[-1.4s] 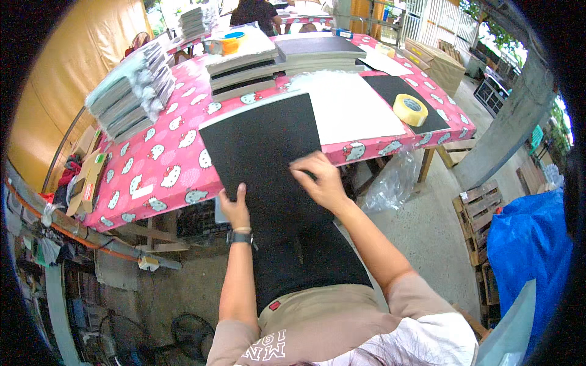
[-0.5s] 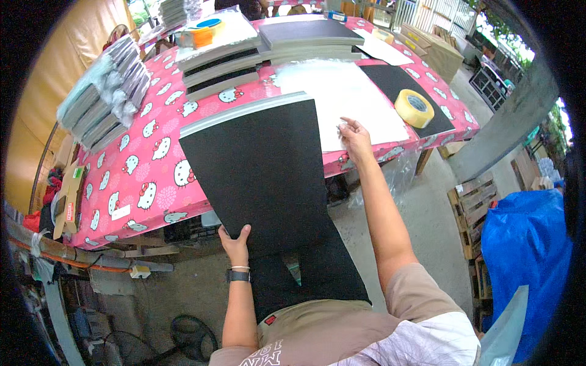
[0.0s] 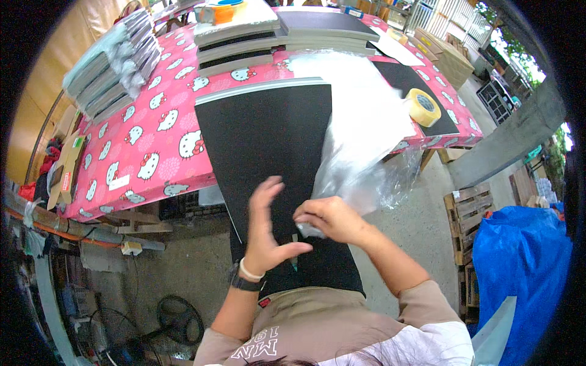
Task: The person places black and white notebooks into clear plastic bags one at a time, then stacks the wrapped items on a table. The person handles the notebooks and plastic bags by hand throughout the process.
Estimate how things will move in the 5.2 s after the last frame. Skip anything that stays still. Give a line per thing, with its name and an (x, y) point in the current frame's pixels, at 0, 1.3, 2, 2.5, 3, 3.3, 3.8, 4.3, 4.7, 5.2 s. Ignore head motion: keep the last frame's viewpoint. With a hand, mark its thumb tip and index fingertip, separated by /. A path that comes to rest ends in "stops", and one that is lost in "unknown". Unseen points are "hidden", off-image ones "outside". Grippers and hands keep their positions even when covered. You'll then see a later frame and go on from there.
black and white notebook: (267, 160) (267, 160) (267, 160) (267, 160) (267, 160) (267, 160) (272, 162) (274, 176) (288, 259) (299, 295)
clear plastic bag: (348, 165) (345, 159) (341, 166) (292, 211) (320, 210) (269, 192) (251, 140) (269, 168) (290, 261) (301, 297)
left hand: (301, 237)/(271, 192) (274, 203)/(273, 203) (245, 208)/(258, 216) (290, 229)/(277, 195) (222, 246)/(244, 234) (166, 187)/(177, 165) (200, 143)/(193, 123) (206, 182)/(215, 178) (240, 243)/(235, 249) (228, 234)/(223, 236)
right hand: (304, 212)/(302, 209) (282, 198)/(284, 198) (281, 194)/(282, 199) (268, 197)/(271, 194) (407, 152)/(374, 142) (355, 189)/(336, 172) (343, 125)/(344, 104) (346, 171)/(341, 164) (334, 217)/(333, 214) (340, 116)/(344, 112)

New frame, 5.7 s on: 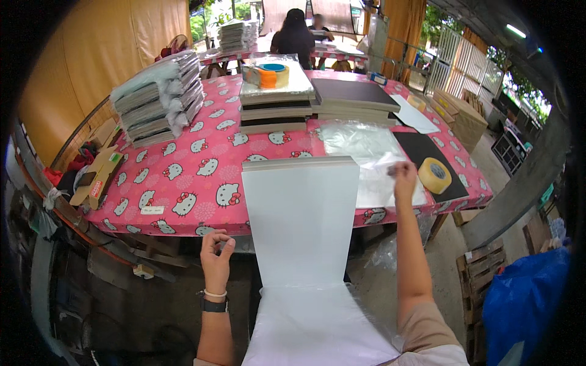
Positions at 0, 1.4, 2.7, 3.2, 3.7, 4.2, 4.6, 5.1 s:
clear plastic bag: (371, 169) (279, 276) (296, 262) (300, 264) (292, 257) (300, 253) (294, 250) (303, 262)
left hand: (230, 244)/(225, 243) (299, 227)/(304, 224) (294, 242)/(283, 220) (294, 235)/(294, 228) (287, 223)/(288, 221) (298, 229)/(295, 227) (296, 227)/(296, 224) (263, 252)/(264, 247)
right hand: (391, 165)/(390, 168) (272, 275)/(260, 244) (323, 210)/(313, 199) (302, 227)/(300, 218) (302, 223)/(305, 225) (310, 216)/(311, 218) (309, 219)/(312, 221) (363, 205)/(356, 222)

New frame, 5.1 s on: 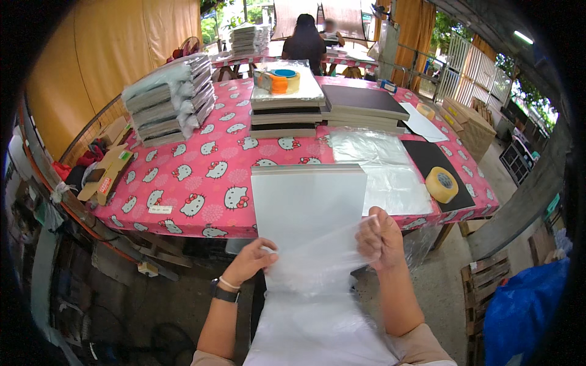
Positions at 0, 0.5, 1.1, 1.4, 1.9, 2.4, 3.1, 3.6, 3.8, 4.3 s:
black and white notebook: (309, 220) (309, 220) (310, 232) (310, 239) (310, 274) (311, 341) stops
clear plastic bag: (319, 265) (296, 269) (317, 210) (320, 216) (313, 272) (313, 343) stops
clear plastic bag: hidden hidden hidden hidden hidden hidden (385, 178) (372, 215) (333, 267) (318, 272)
left hand: (275, 254)/(276, 249) (215, 241)/(231, 236) (250, 202)/(246, 179) (245, 197)/(249, 179) (248, 268)/(257, 268) (252, 278)/(248, 278) (246, 258)/(245, 257) (310, 259)/(287, 213) (320, 261)/(319, 248) (314, 243)/(313, 238)
right hand: (378, 214)/(369, 230) (379, 273)/(366, 270) (377, 198)/(371, 182) (379, 205)/(378, 196) (372, 270)/(369, 267) (375, 235)/(376, 228) (412, 184)/(410, 185) (337, 238)/(330, 230) (319, 240)/(319, 236) (323, 234)/(323, 242)

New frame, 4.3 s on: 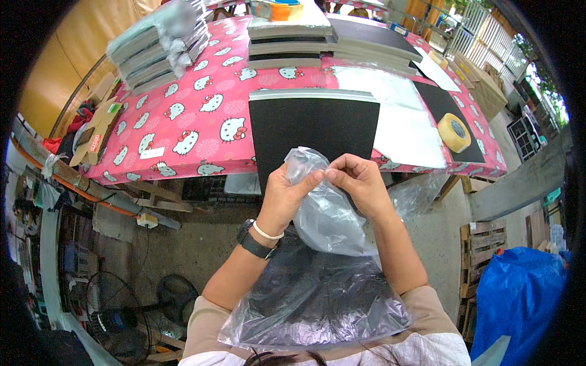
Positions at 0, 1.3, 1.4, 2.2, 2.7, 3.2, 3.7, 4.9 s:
black and white notebook: (312, 139) (312, 139) (312, 139) (312, 139) (312, 139) (312, 139) (314, 164) (318, 167)
clear plastic bag: (325, 209) (320, 219) (319, 219) (371, 169) (293, 223) (292, 226) (316, 124) (318, 162)
clear plastic bag: hidden hidden hidden (215, 201) (237, 214) (246, 201) (244, 171) (207, 176)
left hand: (322, 174)/(320, 169) (312, 177)/(315, 172) (311, 175)/(314, 171) (140, 203)/(133, 194) (203, 175)/(216, 163) (195, 181)/(223, 163) (251, 117)/(250, 92) (233, 154)/(238, 120)
right hand: (332, 164)/(331, 174) (325, 174)/(328, 180) (324, 174)/(327, 182) (439, 145)/(429, 139) (355, 273)/(349, 267) (377, 260)/(353, 249) (380, 123)/(379, 98) (386, 153)/(398, 123)

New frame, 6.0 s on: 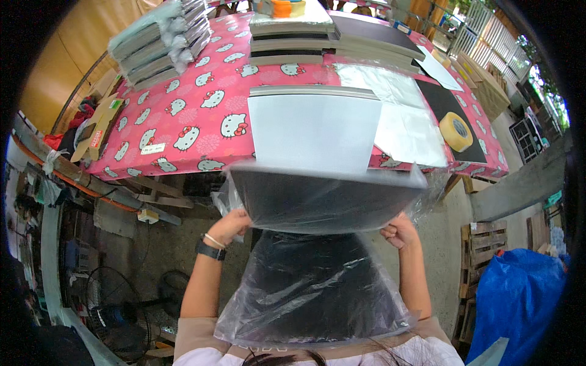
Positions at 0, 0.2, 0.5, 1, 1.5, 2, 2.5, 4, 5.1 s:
black and white notebook: (320, 199) (315, 271) (313, 294) (312, 300) (317, 292) stops
clear plastic bag: (322, 198) (318, 273) (317, 296) (315, 303) (319, 294) stops
clear plastic bag: (227, 199) (240, 208) (237, 214) (244, 196) (246, 177) (246, 178) (309, 193) (328, 216) (331, 199)
left hand: (253, 220)/(251, 223) (260, 227)/(262, 236) (257, 227)/(254, 236) (260, 217)/(254, 223) (205, 138)/(229, 140) (320, 154)/(312, 129) (322, 200)/(322, 173) (318, 166)/(315, 150) (319, 182)/(318, 176)
right hand: (391, 215)/(382, 210) (362, 217)/(361, 217) (357, 222)/(357, 229) (354, 207)/(357, 208) (318, 243)/(314, 233) (316, 172)/(310, 170) (337, 154)/(335, 159) (322, 174)/(323, 178) (364, 143)/(348, 142)

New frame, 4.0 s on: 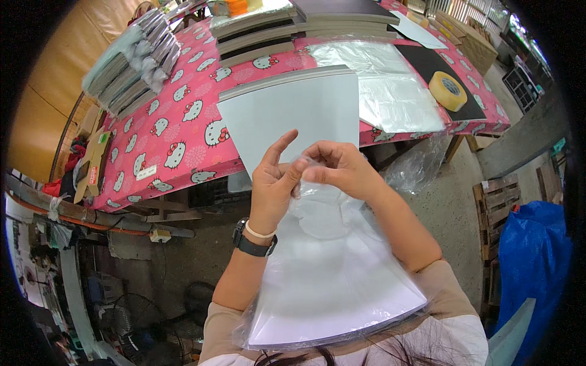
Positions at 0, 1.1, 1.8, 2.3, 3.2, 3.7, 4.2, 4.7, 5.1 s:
black and white notebook: (295, 125) (295, 125) (295, 125) (295, 125) (295, 125) (295, 125) (295, 125) (290, 170) (309, 177)
clear plastic bag: (320, 209) (321, 191) (323, 192) (321, 198) (354, 180) (366, 193) (302, 155) (304, 158) (314, 172)
left hand: (300, 160)/(296, 142) (306, 175)/(305, 169) (291, 166)/(300, 170) (294, 167)/(303, 168) (242, 203)/(269, 206) (251, 240)/(282, 239) (223, 143)/(215, 126) (208, 147)/(213, 142) (255, 201)/(260, 196)
right hand: (306, 167)/(309, 170) (343, 126)/(328, 127) (373, 133)/(358, 152) (330, 148)/(323, 154) (413, 113)/(389, 103) (433, 126)/(424, 139) (373, 120)/(370, 115) (389, 118)/(381, 119) (378, 184)/(376, 178)

